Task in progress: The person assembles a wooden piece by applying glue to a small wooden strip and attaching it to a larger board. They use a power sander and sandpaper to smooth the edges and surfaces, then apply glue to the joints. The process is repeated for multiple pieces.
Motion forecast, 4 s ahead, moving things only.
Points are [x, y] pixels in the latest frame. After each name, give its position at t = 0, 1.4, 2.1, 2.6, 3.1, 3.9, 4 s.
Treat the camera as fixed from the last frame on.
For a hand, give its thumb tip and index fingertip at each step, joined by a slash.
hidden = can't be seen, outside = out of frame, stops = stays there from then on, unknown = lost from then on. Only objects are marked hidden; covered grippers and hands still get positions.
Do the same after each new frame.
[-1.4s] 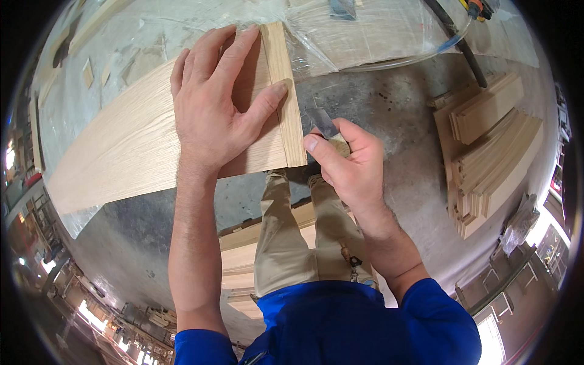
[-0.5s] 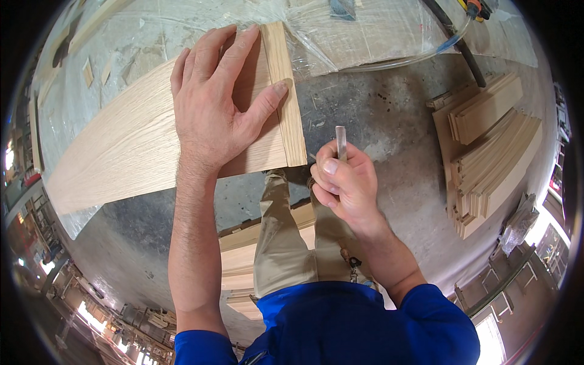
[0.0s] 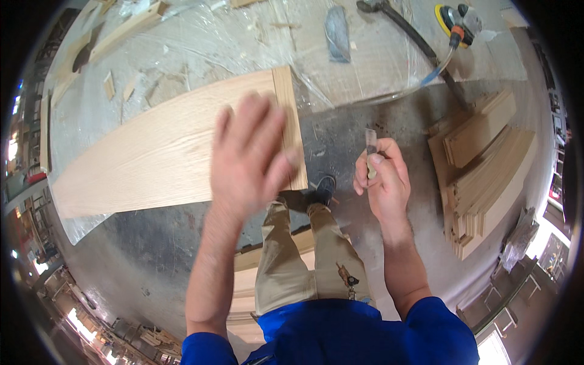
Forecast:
curved wooden panel: [178, 153] [178, 155] [132, 151] [106, 148] [90, 128] [76, 133] [74, 132]
putty knife with pale handle: [371, 153] [306, 46] stops
left hand: [295, 153]/[278, 105] [294, 210]/[299, 183] [201, 151]/[238, 96] [185, 127]/[228, 77] [244, 96]/[282, 33] [231, 96]/[255, 39] [232, 93]/[257, 37]
right hand: [373, 153]/[370, 150] [283, 71]/[281, 63] [282, 54]/[285, 60] [284, 47]/[289, 50] [451, 38]/[449, 34] [472, 34]/[482, 40] [473, 34]/[482, 40]

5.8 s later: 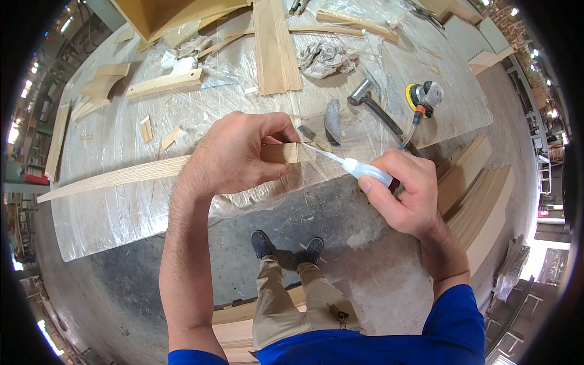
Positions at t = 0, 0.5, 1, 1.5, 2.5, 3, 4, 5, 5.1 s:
curved wooden panel: [169, 168] [169, 170] [168, 170] [170, 168] [171, 168] [171, 169] [196, 198] [225, 196] [224, 195]
small white glue bottle: [368, 172] [370, 173] [385, 170] [378, 173] [382, 172] [376, 173] [376, 198] [360, 227] [359, 227]
left hand: [278, 173]/[287, 142] [278, 173]/[288, 141] [281, 174]/[293, 141] [276, 176]/[290, 143] [280, 173]/[286, 138] [282, 176]/[290, 140] [282, 221]/[290, 212] [300, 226]/[263, 169] unknown
right hand: [365, 181]/[369, 176] [368, 182]/[372, 177] [381, 178]/[384, 180] [373, 180]/[376, 177] [375, 180]/[377, 178] [370, 181]/[371, 177] [369, 207]/[367, 203] [354, 236]/[352, 232] [353, 235]/[351, 230]

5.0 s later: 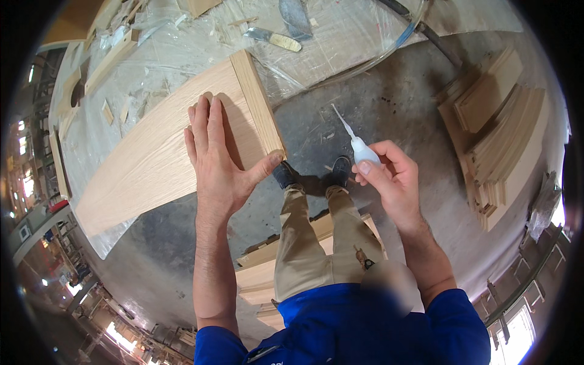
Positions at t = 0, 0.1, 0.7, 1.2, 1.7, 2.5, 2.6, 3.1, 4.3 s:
curved wooden panel: [173, 151] [172, 151] [167, 150] [154, 151] [159, 148] [165, 153] [172, 150] [182, 163] [182, 166]
small white glue bottle: [364, 153] [362, 153] [451, 67] [467, 0] outside outside stops
orbital sander with yellow pad: outside outside outside outside outside [443, 26] [383, 94] [324, 176] [326, 189]
right hand: [362, 164]/[360, 157] [361, 163]/[358, 155] [448, 72]/[451, 62] outside/[469, 1] outside/[483, 2] [443, 44]/[443, 2] [398, 120]/[400, 65] [332, 193]/[328, 162] [338, 203]/[329, 178]

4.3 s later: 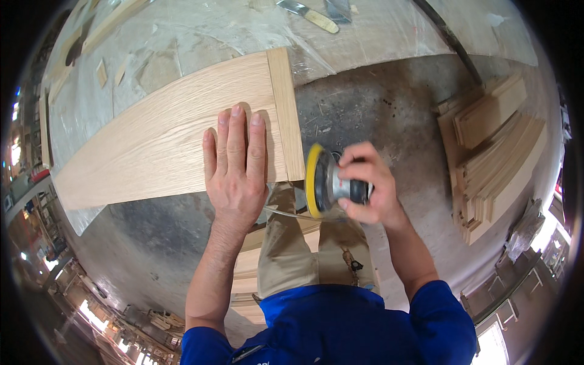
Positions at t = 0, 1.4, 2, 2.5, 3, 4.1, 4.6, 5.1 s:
curved wooden panel: [178, 137] [194, 153] [202, 151] stops
orbital sander with yellow pad: [336, 182] [317, 177] [320, 200] [313, 183] [318, 177] [318, 164] [326, 169] [340, 174]
left hand: [243, 153]/[255, 115] [294, 109]/[313, 106] [302, 112]/[313, 109] [299, 110]/[312, 108] [298, 109]/[310, 107] [302, 122]/[311, 114] stops
right hand: [345, 199]/[342, 172] [311, 207]/[332, 188] [313, 220]/[332, 205] [303, 203]/[326, 195] [308, 196]/[329, 194] [310, 189]/[332, 191] [317, 189]/[337, 189] [324, 193]/[345, 193]

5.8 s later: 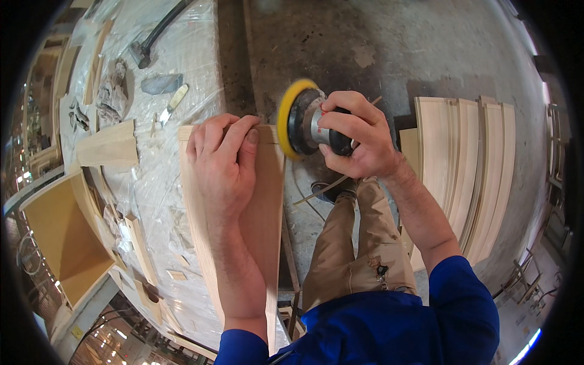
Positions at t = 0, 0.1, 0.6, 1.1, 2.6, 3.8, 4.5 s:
curved wooden panel: [248, 219] [248, 220] [248, 220] [248, 221] [169, 248] [255, 238] [263, 235]
orbital sander with yellow pad: [313, 121] [325, 116] [318, 124] [317, 125] outside hidden outside
folded gray sandpaper: [162, 84] [162, 84] [162, 84] [162, 84] [162, 84] [354, 101] [313, 171]
right hand: [330, 142]/[326, 123] [339, 140]/[335, 119] [334, 147]/[333, 125] [337, 143]/[331, 122] outside [345, 121]/[346, 90] [318, 165]/[313, 167]

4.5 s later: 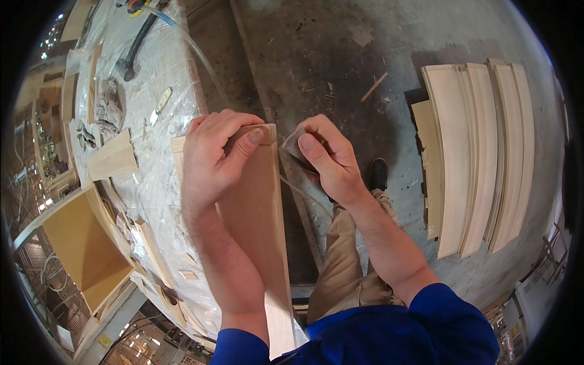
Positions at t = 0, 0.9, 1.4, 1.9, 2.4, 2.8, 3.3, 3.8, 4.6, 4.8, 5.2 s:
folded gray sandpaper: [298, 148] [270, 117] [277, 133] [292, 145] [277, 145] [270, 133] [276, 133] [284, 135] [272, 135] [287, 124] [272, 132]
left hand: [262, 132]/[257, 127] [251, 124]/[256, 122] [244, 125]/[253, 118] [244, 124]/[252, 117] [242, 122]/[250, 112] [243, 123]/[251, 112] [242, 119]/[249, 112] [243, 122]/[245, 115] [247, 120]/[247, 114] stops
right hand: [302, 139]/[299, 143] [274, 119]/[293, 127] [278, 126]/[294, 137] [295, 137]/[306, 149] [276, 137]/[292, 145] [275, 127]/[289, 136] [271, 138]/[287, 140] [271, 143]/[290, 137] [265, 143]/[291, 131] [272, 139]/[297, 127] [267, 142]/[295, 132]

